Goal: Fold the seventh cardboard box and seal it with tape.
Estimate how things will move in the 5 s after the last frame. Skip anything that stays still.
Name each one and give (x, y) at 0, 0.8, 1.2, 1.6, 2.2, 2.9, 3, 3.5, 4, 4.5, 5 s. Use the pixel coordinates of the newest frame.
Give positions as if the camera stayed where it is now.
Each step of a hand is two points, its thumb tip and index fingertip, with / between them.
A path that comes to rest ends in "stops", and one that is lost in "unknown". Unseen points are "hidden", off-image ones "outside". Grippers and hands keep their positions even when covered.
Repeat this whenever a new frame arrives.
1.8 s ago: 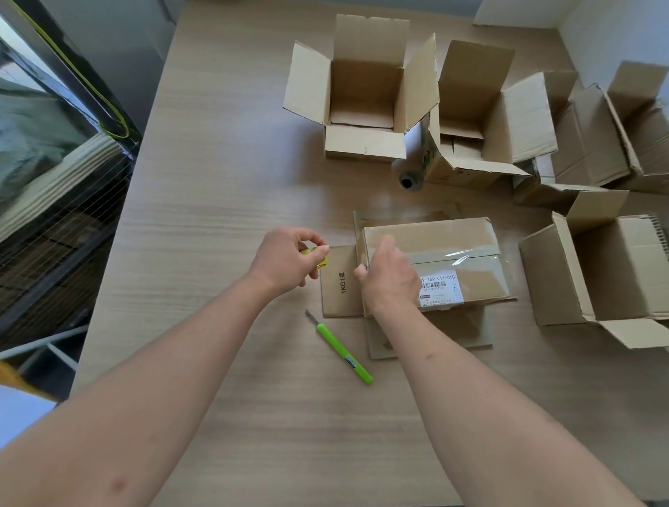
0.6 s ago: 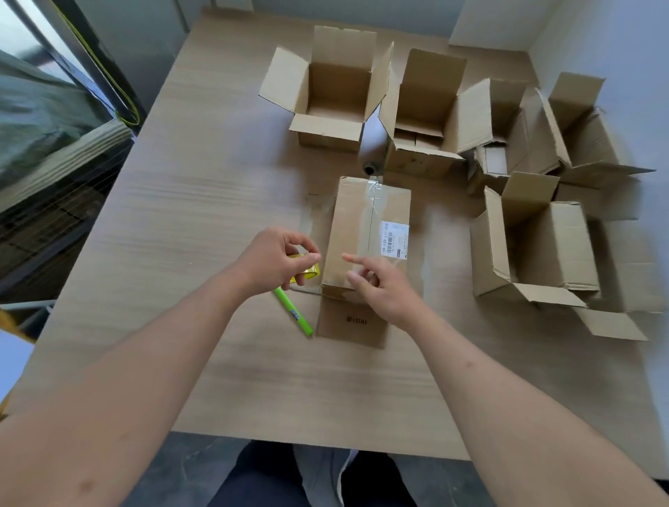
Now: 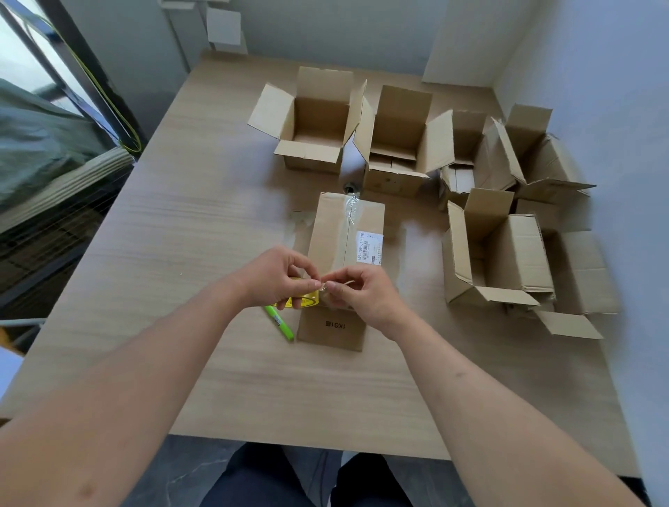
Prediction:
yellow tape roll: (301, 298) (306, 294) (292, 289) (289, 286) (298, 287) (300, 282) (300, 283) (301, 282) (301, 283) (308, 289) (305, 291)
left hand: (320, 285)/(319, 287) (319, 292)/(320, 288) (302, 286)/(304, 268) (308, 284)/(316, 257) (319, 288)/(323, 264) (320, 287)/(323, 264) (319, 288)/(322, 264) (321, 288)/(324, 265) (323, 288)/(324, 264) (332, 292)/(331, 268) (313, 294)/(331, 266)
right hand: (328, 286)/(324, 279) (367, 292)/(368, 293) (368, 295)/(367, 296) (375, 299)/(374, 298) (382, 299)/(381, 299) (383, 300)/(384, 298) (382, 300)/(384, 298) (383, 301)/(385, 297) (383, 296)/(390, 292) (340, 299)/(351, 297) (341, 299)/(357, 298)

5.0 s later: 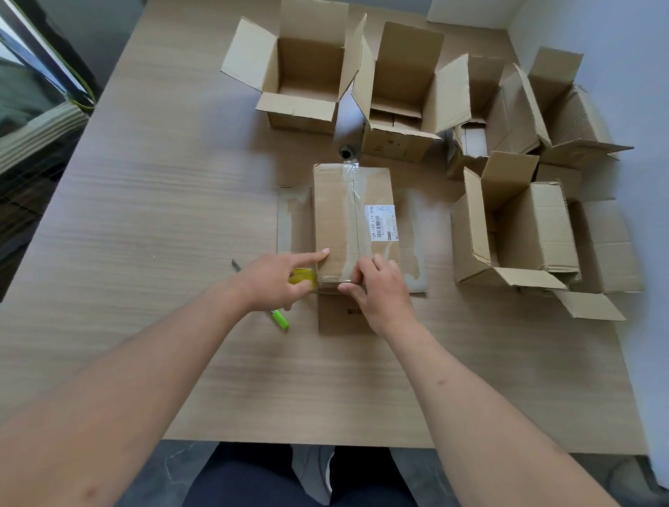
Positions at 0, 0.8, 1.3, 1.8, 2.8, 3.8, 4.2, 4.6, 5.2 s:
taped cardboard box with white label: (355, 228) (355, 228) (355, 228) (355, 228) (355, 228) (318, 213) (304, 221) stops
yellow tape roll: (300, 277) (265, 270) (249, 253) (240, 246) (240, 253) (227, 248) (216, 248) (210, 230) (209, 227)
green utility knife: (275, 314) (275, 314) (275, 314) (258, 292) (292, 291) (269, 283) (259, 286) (259, 302) (260, 322)
left hand: (310, 280)/(329, 246) (282, 267)/(252, 273) (259, 257)/(239, 263) (252, 250)/(232, 257) (253, 250)/(253, 254) (245, 250)/(244, 256) (230, 243)/(230, 248) (226, 209)/(224, 217) (224, 208)/(223, 213)
right hand: (341, 284)/(360, 282) (319, 264)/(362, 279) (310, 252)/(346, 259) (253, 307)/(269, 291) (283, 304)/(291, 303) (264, 296)/(266, 304) (263, 303)/(266, 306) (263, 313)/(269, 314) (243, 254)/(260, 243)

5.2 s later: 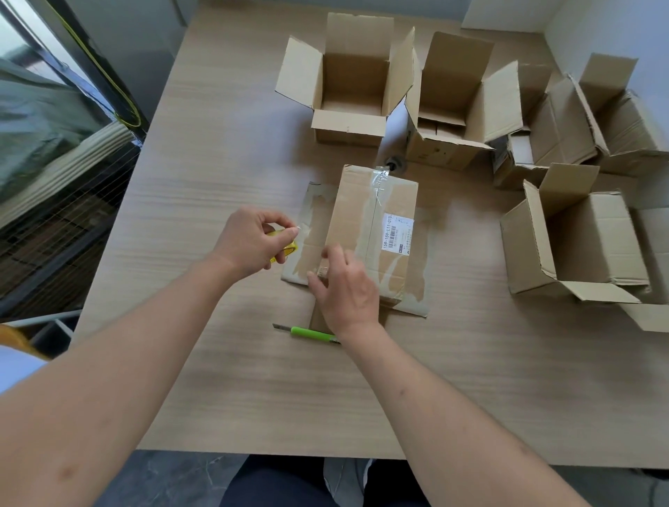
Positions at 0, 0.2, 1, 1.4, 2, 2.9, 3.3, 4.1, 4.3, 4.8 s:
taped cardboard box with white label: (370, 238) (376, 241) (408, 241) (410, 232) (410, 239) (390, 237) (398, 251) (421, 264) stops
yellow tape roll: (281, 248) (282, 248) (313, 254) (298, 261) (304, 244) (315, 250) (332, 273) (371, 312) (371, 310) (337, 312)
left hand: (295, 229)/(294, 234) (294, 234)/(294, 237) (328, 237)/(325, 243) (311, 243)/(310, 249) (314, 226)/(313, 230) (329, 235)/(327, 240) (347, 260)/(345, 265) (395, 301)/(394, 302) (386, 310)/(397, 297) (356, 306)/(354, 299)
right hand: (311, 273)/(327, 261) (325, 270)/(346, 263) (411, 295)/(403, 240) (419, 275)/(409, 246) (371, 268)/(389, 244) (364, 305)/(386, 242) (389, 317)/(390, 267) (401, 297)/(400, 281) (408, 300)/(417, 303) (431, 312)/(439, 318)

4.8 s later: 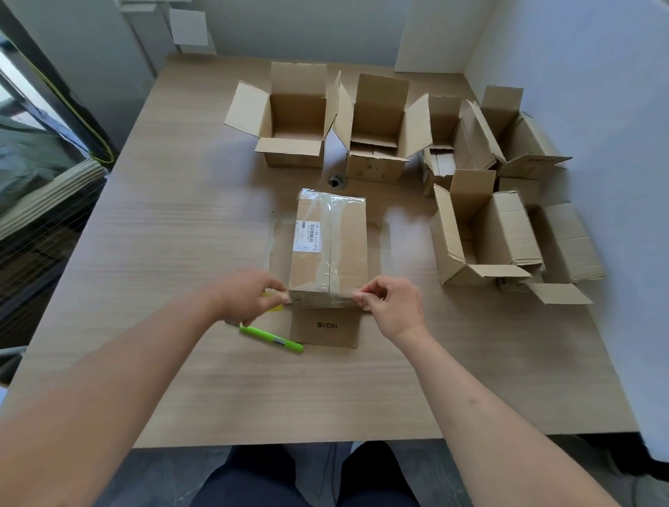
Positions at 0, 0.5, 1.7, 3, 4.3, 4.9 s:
yellow tape roll: (272, 301) (261, 295) (270, 285) (292, 297) (251, 274) (252, 277)
green utility knife: (268, 337) (268, 337) (268, 337) (268, 337) (260, 334) (322, 318)
left hand: (286, 294)/(288, 291) (282, 292)/(290, 263) (290, 290)/(295, 269) (305, 298)/(313, 272) (259, 275)/(267, 268) (260, 274)/(259, 276)
right hand: (354, 295)/(360, 300) (368, 300)/(373, 302) (366, 293)/(384, 285) (316, 298)/(345, 294) (268, 345)/(277, 324) (325, 335)/(332, 333)

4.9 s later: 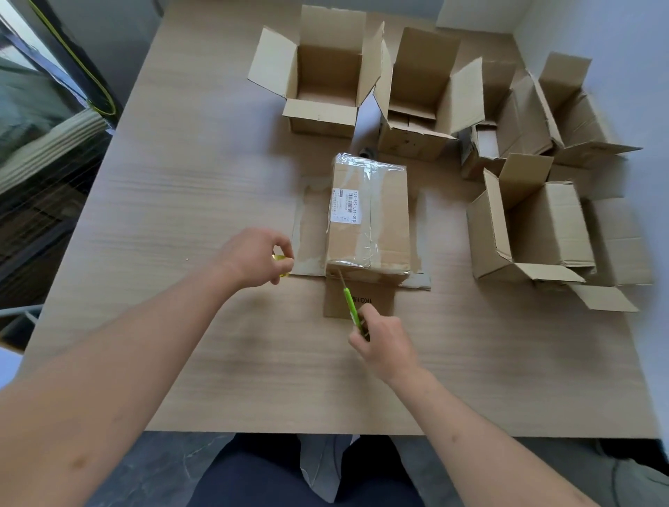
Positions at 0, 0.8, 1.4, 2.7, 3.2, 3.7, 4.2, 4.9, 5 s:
yellow tape roll: (280, 263) (301, 267) (269, 236) (263, 257) (282, 254) (328, 258) (329, 201) (314, 158) (315, 157)
green utility knife: (352, 309) (321, 296) (308, 309) (315, 323) stops
left hand: (290, 260)/(288, 263) (316, 265)/(314, 268) (289, 237)/(286, 240) (286, 242)/(283, 244) (312, 236)/(310, 237) (366, 237)/(356, 238) (360, 204)/(356, 204) (343, 153)/(340, 148) (346, 150)/(340, 146)
right hand: (356, 328)/(363, 326) (324, 313)/(338, 321) (319, 318)/(327, 316) (308, 239)/(289, 234) (321, 241)/(322, 238) (387, 230)/(383, 230) (394, 224)/(384, 208) (394, 147)/(389, 109) (395, 148)/(399, 119)

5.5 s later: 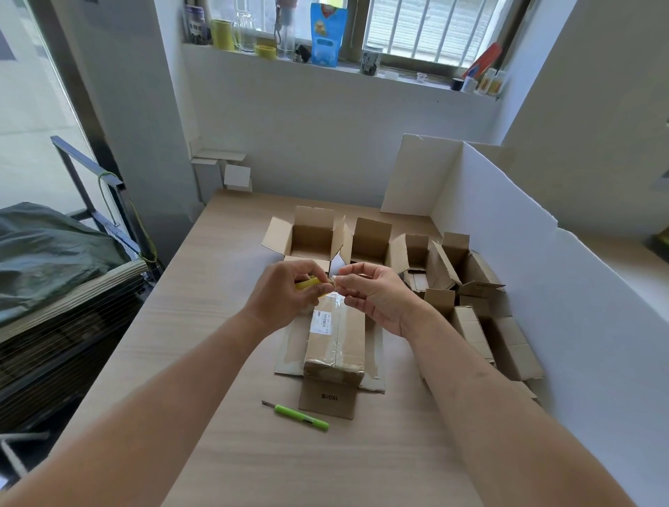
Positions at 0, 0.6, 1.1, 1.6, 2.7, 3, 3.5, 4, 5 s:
yellow tape roll: (306, 284) (312, 281) (317, 277) (321, 274) (307, 267) (307, 279) (288, 283) (249, 318) (222, 350)
left hand: (333, 289)/(327, 285) (339, 283)/(331, 280) (343, 282)/(336, 277) (344, 279)/(339, 275) (321, 267)/(313, 244) (314, 271)/(311, 272) (292, 293)/(294, 288) (256, 329)/(251, 331) (316, 372)/(321, 350)
right hand: (338, 280)/(337, 275) (351, 279)/(349, 268) (345, 275)/(347, 269) (348, 276)/(349, 278) (332, 254)/(329, 258) (326, 257)/(325, 262) (302, 283)/(302, 277) (284, 330)/(282, 323) (331, 385)/(333, 349)

